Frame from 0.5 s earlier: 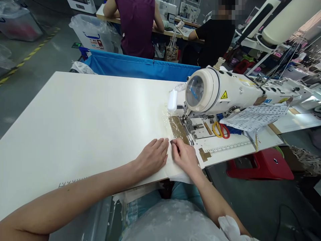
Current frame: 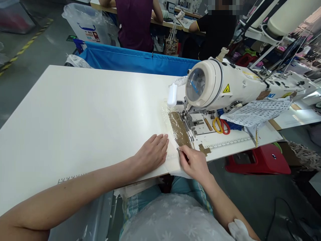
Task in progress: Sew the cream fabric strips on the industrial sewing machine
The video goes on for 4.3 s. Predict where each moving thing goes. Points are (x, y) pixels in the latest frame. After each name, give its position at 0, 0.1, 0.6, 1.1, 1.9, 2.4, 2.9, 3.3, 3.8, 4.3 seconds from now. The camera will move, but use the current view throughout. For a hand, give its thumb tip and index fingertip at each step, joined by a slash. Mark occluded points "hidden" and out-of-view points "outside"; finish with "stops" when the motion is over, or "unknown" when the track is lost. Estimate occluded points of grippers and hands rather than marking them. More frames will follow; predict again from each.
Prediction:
cream fabric piece: (173, 162) (173, 162) (176, 164) (176, 163) (176, 160) (171, 152) (170, 152) (172, 154) (173, 154) (165, 136)
small metal creasing tool: (178, 149) (179, 149) (182, 154) (182, 153) (185, 155) (177, 140) (173, 137) (178, 144) (185, 154) (177, 144)
left hand: (167, 151)/(169, 140) (167, 151)/(169, 140) (171, 161)/(175, 151) (170, 162)/(175, 153) (167, 156)/(172, 147) (168, 153)/(171, 143) (168, 153)/(171, 142) (167, 154)/(173, 145) (166, 155)/(173, 146) (169, 154)/(173, 145)
right hand: (181, 151)/(178, 153) (182, 152)/(179, 154) (186, 157)/(183, 160) (185, 155)/(181, 154) (188, 158)/(185, 160) (180, 143)/(178, 142) (177, 140)/(174, 139) (181, 147)/(178, 147) (189, 156)/(186, 159) (180, 146)/(176, 145)

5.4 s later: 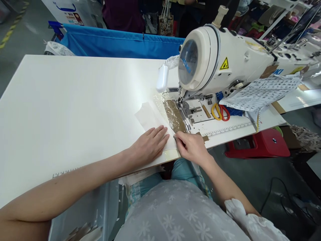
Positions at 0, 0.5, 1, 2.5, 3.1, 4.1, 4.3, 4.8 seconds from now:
cream fabric piece: (158, 124) (159, 123) (159, 123) (155, 117) (154, 117) (158, 120) (159, 120) (155, 116)
small metal creasing tool: (175, 136) (177, 137) (175, 136) (170, 130) (174, 135) (180, 141) (184, 144) (177, 133)
left hand: (163, 146)/(168, 136) (164, 147)/(172, 139) (166, 148)/(172, 139) (163, 142)/(168, 134) (163, 142)/(168, 134) (166, 149)/(175, 142) (167, 147)/(174, 140) (167, 146)/(173, 138)
right hand: (178, 139)/(177, 142) (180, 139)/(177, 139) (178, 138)/(175, 138) (173, 131)/(170, 132) (177, 137)/(176, 141) (184, 144)/(182, 148) (188, 147)/(185, 150) (180, 136)/(177, 136)

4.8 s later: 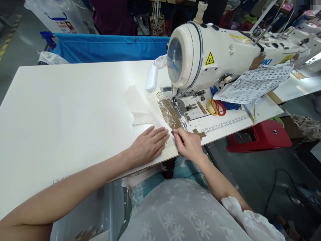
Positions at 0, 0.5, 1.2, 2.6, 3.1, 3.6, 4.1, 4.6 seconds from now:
small metal creasing tool: (173, 132) (175, 136) (173, 135) (172, 134) (175, 137) (172, 135) (177, 138) (184, 145)
right hand: (176, 134)/(174, 134) (179, 139)/(177, 142) (177, 136)/(174, 137) (176, 136)/(174, 139) (179, 140)/(177, 142) (175, 137)/(173, 139) (181, 140)/(177, 141) (188, 147)/(185, 150)

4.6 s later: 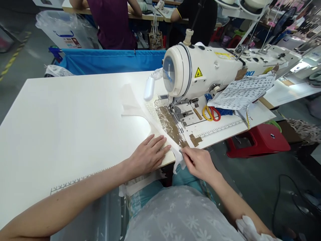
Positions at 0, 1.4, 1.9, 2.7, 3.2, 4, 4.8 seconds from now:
cream fabric piece: (154, 123) (151, 122) (152, 123) (149, 121) stops
small metal creasing tool: (181, 150) (176, 140) (178, 146) (173, 141) (179, 146) (175, 143) (170, 140)
right hand: (184, 151)/(182, 155) (179, 142)/(176, 143) (182, 149)/(181, 152) (176, 143)/(173, 144) (184, 148)/(182, 151) (179, 147)/(177, 149) (173, 141)/(172, 142)

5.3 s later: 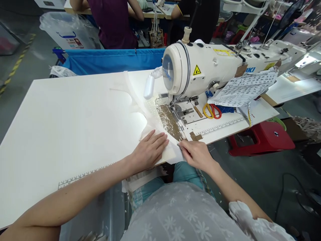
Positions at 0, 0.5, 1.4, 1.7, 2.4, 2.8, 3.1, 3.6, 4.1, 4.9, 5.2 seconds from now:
cream fabric piece: (149, 117) (146, 118) (143, 119) (142, 119) (142, 119) (144, 120) (144, 120) (143, 122) (143, 123) (156, 130) (153, 131)
small metal creasing tool: (179, 145) (174, 138) (174, 140) (172, 138) (178, 142) (177, 138) (173, 138) (176, 140) (181, 143) (195, 130) (204, 103)
left hand: (163, 150)/(168, 141) (165, 151)/(170, 142) (166, 152)/(172, 142) (166, 152)/(170, 143) (166, 151)/(172, 143) (167, 153)/(173, 144) (167, 153)/(174, 144) (171, 154)/(175, 145) (170, 154)/(175, 145) (167, 149)/(172, 142) (143, 115)/(136, 117)
right hand: (182, 146)/(181, 150) (176, 140)/(174, 141) (178, 143)/(177, 144) (176, 140)/(174, 141) (182, 144)/(181, 148) (180, 140)/(178, 142) (175, 139)/(174, 141) (180, 141)/(178, 143) (184, 145)/(183, 148) (198, 130)/(195, 131) (205, 105)/(201, 102)

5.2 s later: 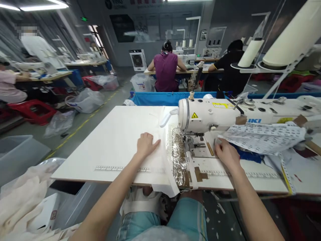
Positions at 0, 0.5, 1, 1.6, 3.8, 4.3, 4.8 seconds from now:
cream fabric piece: (163, 154) (162, 163) (153, 172) (149, 212) outside outside outside
left hand: (159, 138)/(154, 138) (165, 181)/(159, 185) (151, 199)/(153, 216) (104, 213)/(107, 225) (109, 192)/(106, 199) (147, 210)/(135, 207) (146, 208)/(137, 214)
right hand: (217, 144)/(216, 140) (171, 168)/(167, 175) (153, 201)/(159, 208) (202, 221)/(199, 216) outside (148, 234)/(148, 233) (150, 219)/(151, 224)

